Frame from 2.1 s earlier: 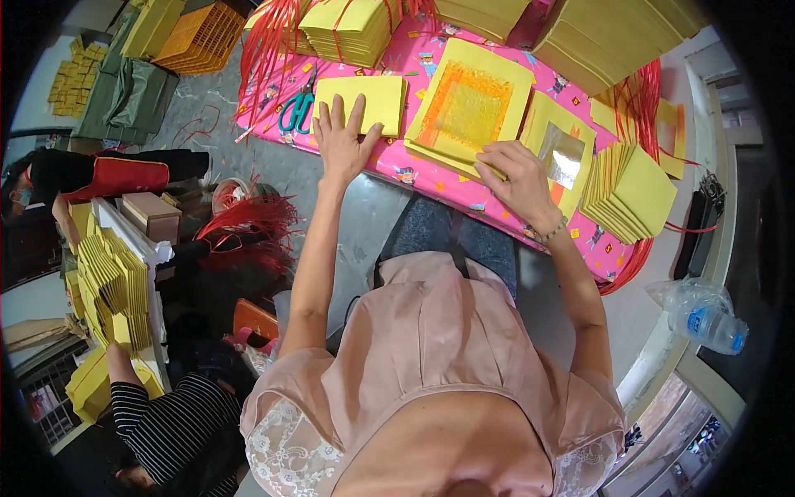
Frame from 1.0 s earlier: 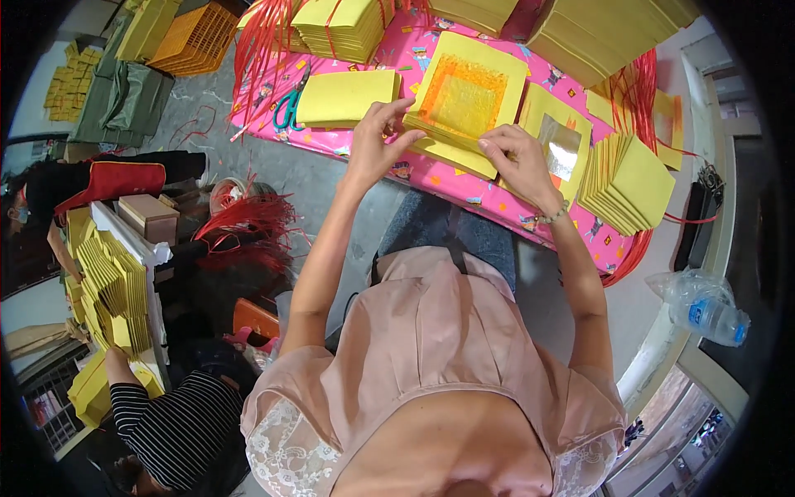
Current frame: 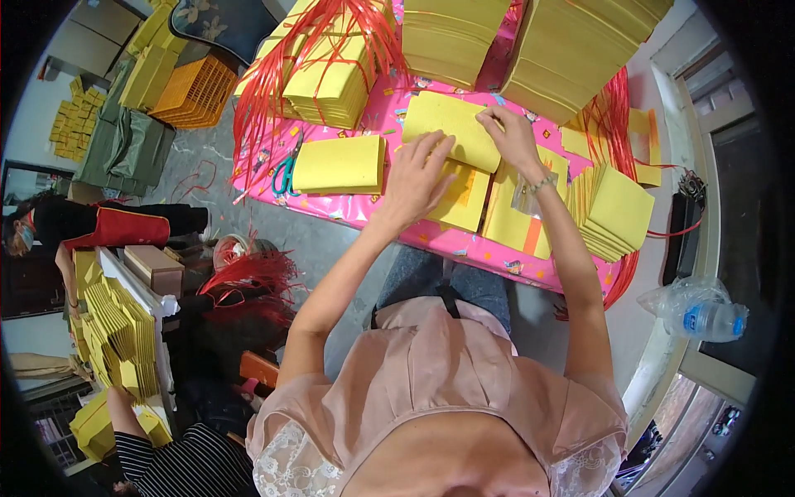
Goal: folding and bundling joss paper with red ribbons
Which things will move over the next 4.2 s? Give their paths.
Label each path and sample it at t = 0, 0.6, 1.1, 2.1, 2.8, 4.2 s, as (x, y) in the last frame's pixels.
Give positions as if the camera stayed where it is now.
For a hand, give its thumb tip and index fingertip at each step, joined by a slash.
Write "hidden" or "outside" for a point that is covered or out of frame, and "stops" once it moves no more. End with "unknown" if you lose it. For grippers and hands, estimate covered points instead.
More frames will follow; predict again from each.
yellow joss paper sheets with gold foil: (452, 129) (454, 123) (455, 123) (458, 122) (458, 124) (350, 141)
left hand: (453, 176)/(455, 139) (468, 172)/(465, 131) (468, 175)/(464, 134) (462, 177)/(463, 137) (448, 176)/(442, 131) (327, 152)/(303, 134)
right hand: (480, 116)/(485, 118) (465, 101)/(468, 99) (459, 108)/(459, 100) (469, 185)/(469, 149) (461, 195)/(462, 154) (398, 174)/(392, 151)

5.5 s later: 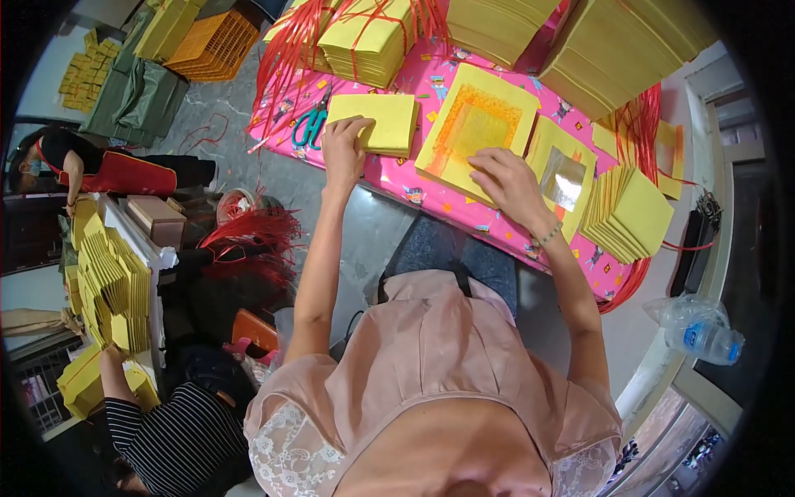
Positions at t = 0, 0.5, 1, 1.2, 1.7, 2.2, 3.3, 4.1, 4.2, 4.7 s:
yellow joss paper sheets with gold foil: (478, 130) (478, 130) (478, 130) (487, 132) (488, 133) (487, 134) (502, 111) (503, 94) stops
left hand: (360, 135)/(368, 119) (376, 153)/(388, 122) (381, 153)/(387, 120) (384, 153)/(382, 114) (427, 171)/(427, 141) (427, 169)/(428, 148) (461, 147)/(472, 118) (502, 147)/(503, 107) unknown
right hand: (477, 178)/(477, 164) (478, 200)/(481, 170) (480, 195)/(485, 174) (484, 188)/(486, 178) (487, 181)/(487, 176) (488, 179)/(486, 176) (514, 130)/(519, 125) (495, 83)/(499, 75) stops

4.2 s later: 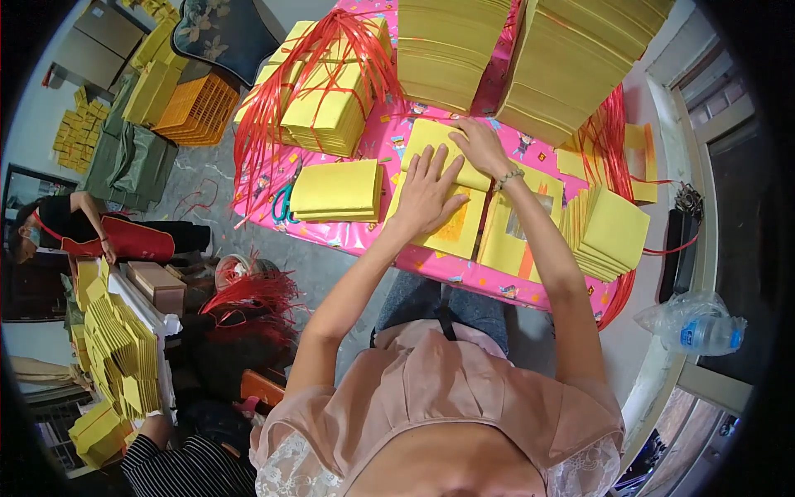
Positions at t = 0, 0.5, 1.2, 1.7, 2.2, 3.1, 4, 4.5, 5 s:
yellow joss paper sheets with gold foil: (448, 152) (448, 152) (447, 152) (445, 151) (451, 153) (449, 155) (450, 152) (441, 152) (437, 182)
right hand: (451, 133)/(454, 125) (451, 134)/(453, 124) (451, 135)/(454, 126) (461, 160)/(462, 143) (465, 205)/(464, 171) (466, 183)/(496, 170) (471, 186)/(478, 172) (464, 204)/(470, 187) (481, 200)/(482, 187)

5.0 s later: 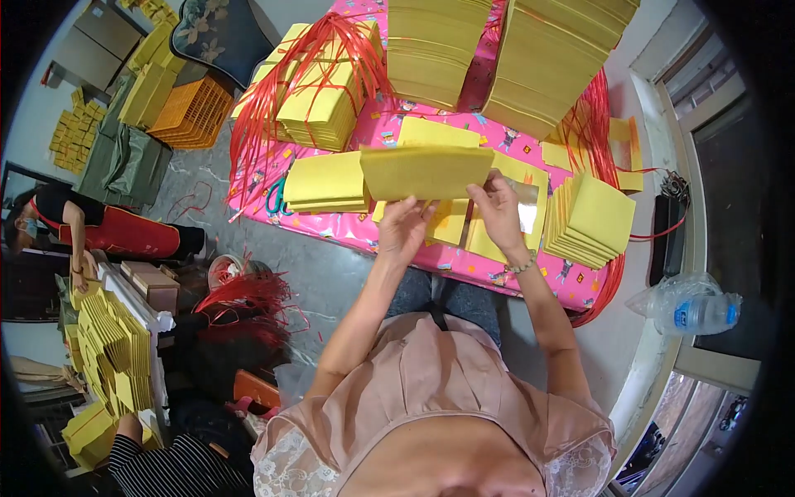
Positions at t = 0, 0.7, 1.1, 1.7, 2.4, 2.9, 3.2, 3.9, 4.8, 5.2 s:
yellow joss paper sheets with gold foil: (426, 173) (464, 217) (445, 197) (446, 198) (443, 202) (438, 203) (434, 202) (443, 200) (447, 187) (447, 213)
left hand: (415, 196)/(409, 177) (443, 219)/(450, 196) (435, 210)/(424, 179) (445, 216)/(428, 179) unknown
right hand: (468, 187)/(469, 176) (490, 191)/(488, 158) (487, 200)/(479, 185) (489, 194)/(474, 189) (482, 203)/(471, 193) (489, 204)/(486, 183) (500, 201)/(502, 178) (503, 202)/(508, 175) (439, 236)/(440, 214) (486, 193)/(499, 172)

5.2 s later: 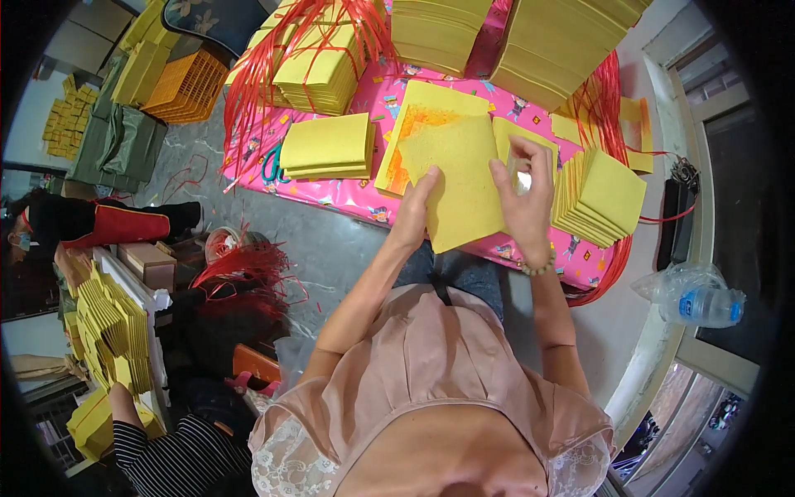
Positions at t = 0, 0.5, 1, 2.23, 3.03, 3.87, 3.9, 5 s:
yellow joss paper sheets with gold foil: (455, 181) (467, 201) (440, 185) (317, 135) (331, 147) (341, 147) (341, 148) (326, 139)
left hand: (433, 168)/(449, 162) (444, 192)/(455, 177) (410, 168)/(427, 160) (301, 112)/(292, 105) (318, 129)/(306, 114) (330, 141)/(320, 121) (335, 145)/(325, 123) (332, 142)/(327, 125)
right hand: (496, 162)/(511, 141) (498, 163)/(488, 160) (473, 197)/(464, 191) (357, 134)/(365, 138) (370, 145)/(376, 127) (357, 159)/(360, 139) (357, 158)/(359, 138) (445, 204)/(447, 191)

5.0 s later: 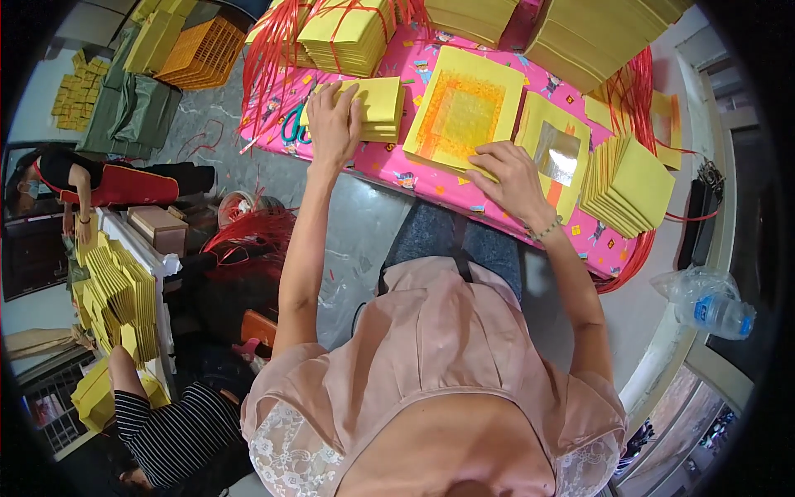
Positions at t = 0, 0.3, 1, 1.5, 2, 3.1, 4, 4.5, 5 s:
yellow joss paper sheets with gold foil: (465, 112) (464, 111) (466, 112) (466, 111) (468, 106) (475, 84) stops
left hand: (358, 103)/(354, 85) (411, 153)/(411, 128) (420, 160)/(420, 141) (414, 151)/(416, 141) (431, 158)/(434, 138) (484, 146)/(488, 101) unknown
right hand: (475, 174)/(478, 161) (477, 161)/(480, 160) (474, 176)/(480, 166) (477, 159)/(481, 158) (480, 156)/(484, 158) (499, 81)/(499, 72) (479, 67)/(480, 59) (480, 67)/(480, 58) (484, 71)/(484, 53)

